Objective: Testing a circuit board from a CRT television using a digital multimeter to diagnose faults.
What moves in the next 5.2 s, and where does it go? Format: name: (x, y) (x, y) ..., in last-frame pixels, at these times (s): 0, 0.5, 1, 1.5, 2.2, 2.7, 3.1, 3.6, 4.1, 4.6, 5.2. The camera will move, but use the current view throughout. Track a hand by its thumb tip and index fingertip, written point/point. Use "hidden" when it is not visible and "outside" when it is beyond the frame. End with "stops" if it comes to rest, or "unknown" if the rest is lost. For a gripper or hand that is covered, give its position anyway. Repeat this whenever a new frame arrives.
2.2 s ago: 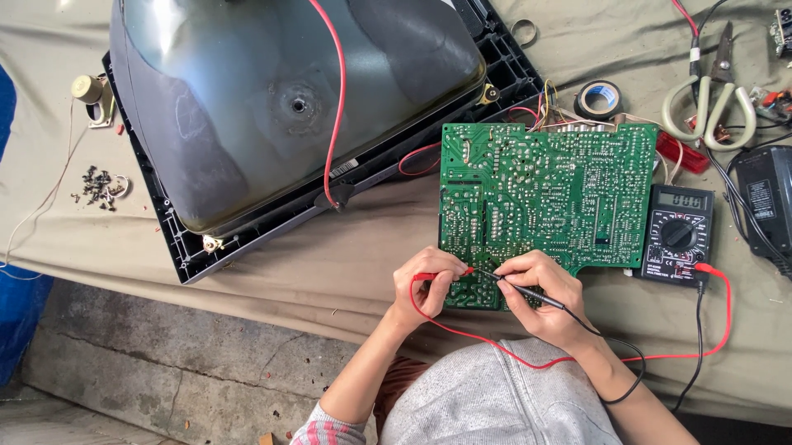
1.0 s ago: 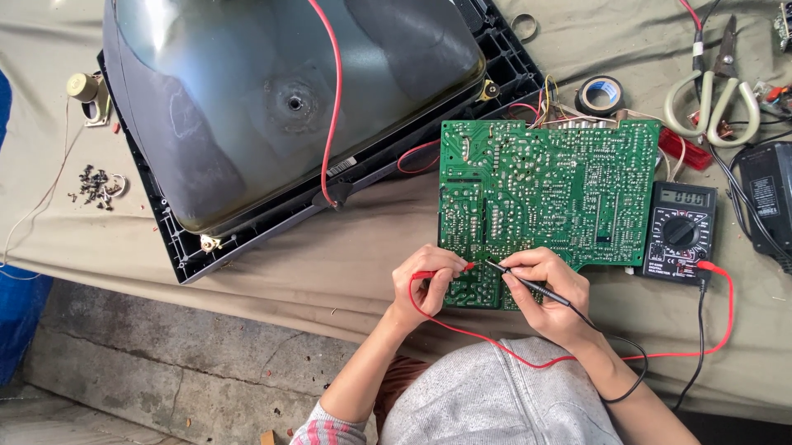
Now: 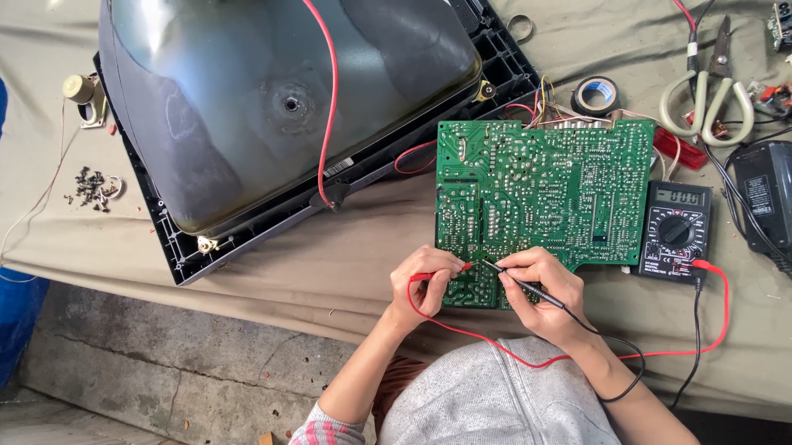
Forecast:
red multimeter probe: (442, 273) (442, 273) (441, 273) (440, 272) (441, 271) (441, 271) (441, 271) (443, 274) (443, 276) (420, 266) (430, 272)
black multimeter probe: (527, 287) (524, 288) (525, 288) (528, 287) (525, 289) (525, 289) (524, 290) (521, 290) (521, 289) (529, 281) (516, 272)
left hand: (446, 270)/(459, 270) (446, 270)/(459, 270) (446, 270)/(459, 270) (445, 269)/(457, 271) (447, 269)/(459, 271) (445, 269)/(458, 269) (446, 268)/(458, 270) (446, 272)/(459, 272) (447, 274)/(460, 274) (421, 264)/(436, 265) (433, 271)/(448, 270)
right hand: (503, 274)/(509, 278) (502, 275)/(507, 281) (502, 275)/(507, 281) (500, 279)/(510, 282) (497, 280)/(507, 283) (498, 280)/(506, 283) (498, 280)/(504, 285) (496, 279)/(505, 283) (496, 279)/(504, 282) (499, 273)/(509, 273) (487, 261)/(495, 263)

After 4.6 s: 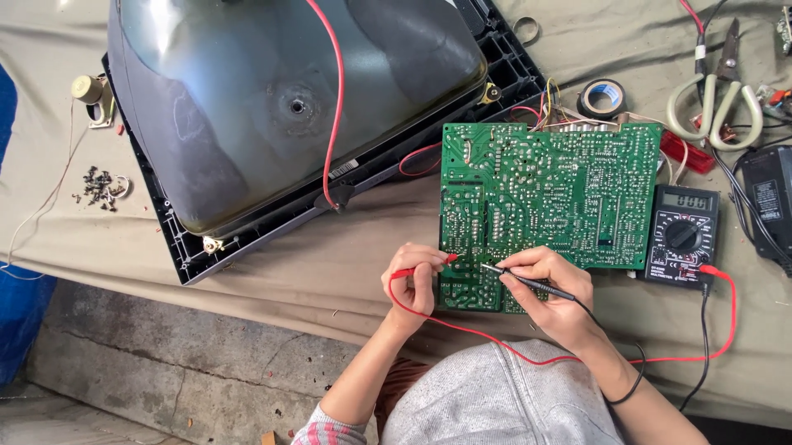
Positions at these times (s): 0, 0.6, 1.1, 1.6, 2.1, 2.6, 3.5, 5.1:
red multimeter probe: (424, 267) (434, 274) stops
black multimeter probe: (533, 283) (520, 274) stops
left hand: (425, 265)/(440, 266) (437, 272)/(452, 271) stops
right hand: (503, 275)/(513, 275) (492, 262)/(499, 265) stops

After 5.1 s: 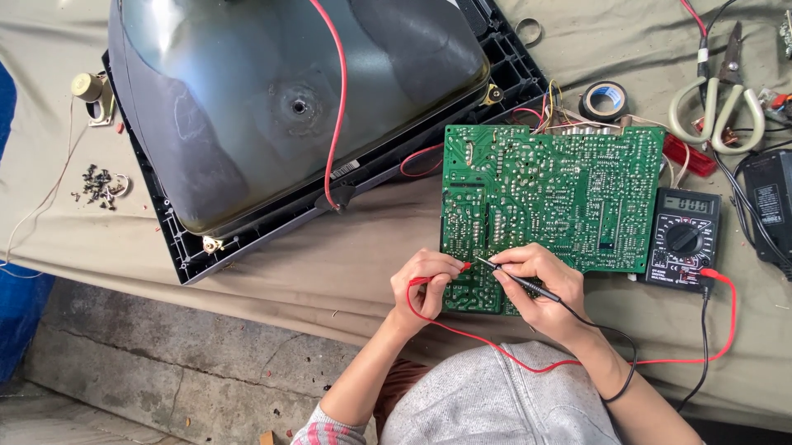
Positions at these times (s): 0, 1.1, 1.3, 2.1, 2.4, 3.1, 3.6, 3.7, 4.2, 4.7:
red multimeter probe: (439, 276) (438, 254) stops
black multimeter probe: (522, 281) (537, 273) (532, 262) (520, 266) (519, 267) (522, 269) stops
left hand: (445, 277)/(458, 274) (440, 256)/(455, 255) stops
right hand: (496, 269)/(502, 273) (509, 259)/(518, 263) (502, 250)/(513, 252) (491, 256)/(500, 256) (492, 255)/(500, 258) (496, 256)/(503, 260) (496, 256)/(503, 261) (498, 256)/(505, 260) stops

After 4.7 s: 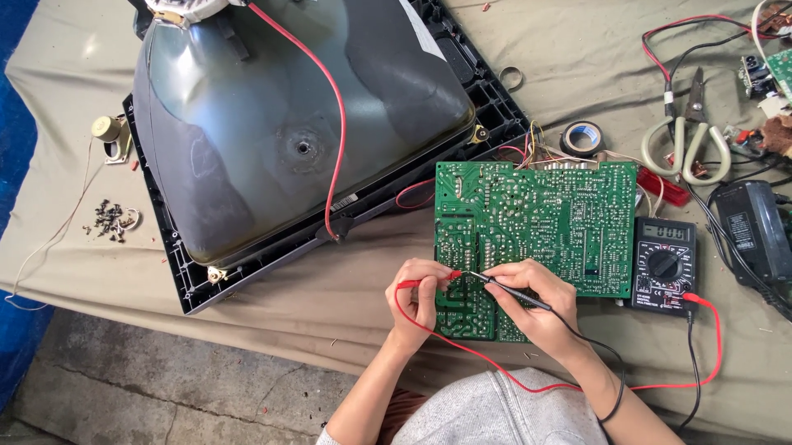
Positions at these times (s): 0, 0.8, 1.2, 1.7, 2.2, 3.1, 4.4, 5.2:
red multimeter probe: (429, 279) (445, 297) (449, 294) (471, 286) (476, 300) (456, 294) stops
black multimeter probe: (514, 292) (544, 319) (535, 317) (555, 314) (565, 329) (562, 327) (532, 313) (530, 314)
left hand: (431, 277)/(444, 279) (449, 293)/(460, 297) (455, 292)/(465, 292) (479, 286)/(487, 284) (482, 298)/(491, 299) (479, 292)/(469, 292) (464, 288)/(462, 292) (467, 289)/(463, 291)
right hand: (490, 282)/(497, 285) (517, 306)/(526, 305) (512, 305)/(518, 303) (531, 298)/(534, 293) (537, 303)/(555, 317) (531, 300)/(554, 319) (508, 282)/(524, 313) (509, 283)/(527, 319)

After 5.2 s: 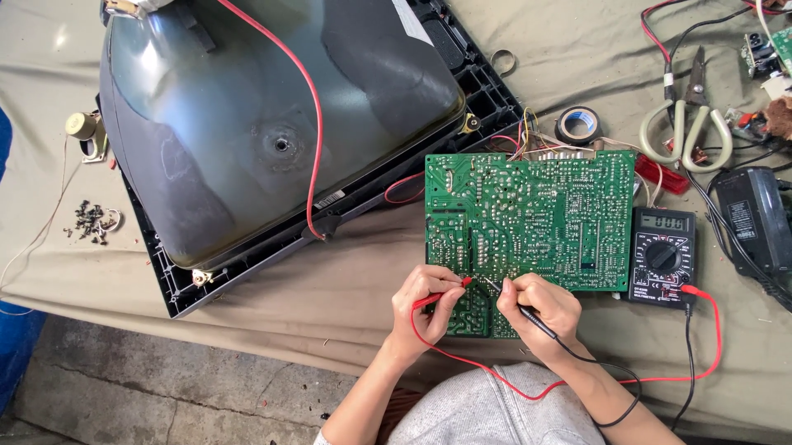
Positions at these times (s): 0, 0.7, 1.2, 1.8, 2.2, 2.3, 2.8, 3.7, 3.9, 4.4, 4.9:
right hand: (504, 279)/(523, 317) (504, 278)/(521, 314) (495, 282)/(517, 314) (484, 284)/(509, 310) (503, 277)/(518, 311) (502, 277)/(519, 312) (505, 277)/(522, 314) (503, 277)/(521, 314) (504, 278)/(520, 314) (506, 278)/(523, 315) (492, 286)/(514, 315)

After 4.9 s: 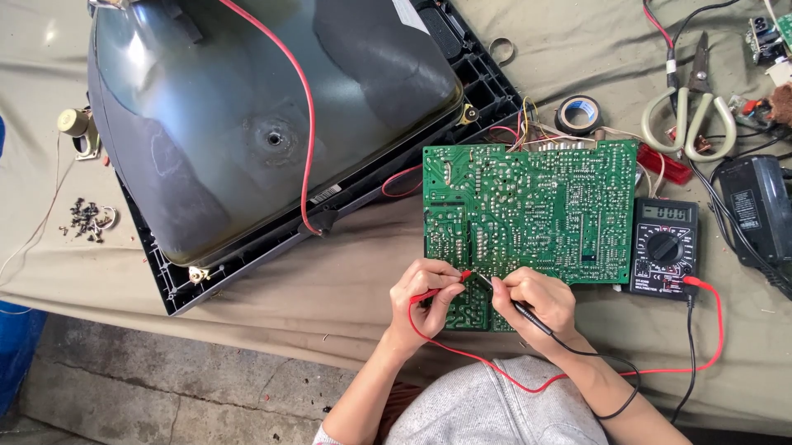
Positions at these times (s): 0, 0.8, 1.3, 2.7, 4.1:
red multimeter probe: (441, 289) (442, 288) (440, 289) (456, 301) (465, 299)
black multimeter probe: (521, 308) (521, 308) (519, 308) (541, 310) (538, 305)
left hand: (460, 283)/(457, 281) (462, 283)/(458, 280) (461, 282)/(457, 282) (480, 302)/(475, 298) (489, 295)/(487, 294)
right hand: (492, 280)/(514, 309) (491, 277)/(514, 308) (491, 277)/(513, 309) (516, 274)/(534, 310) (513, 271)/(530, 302)

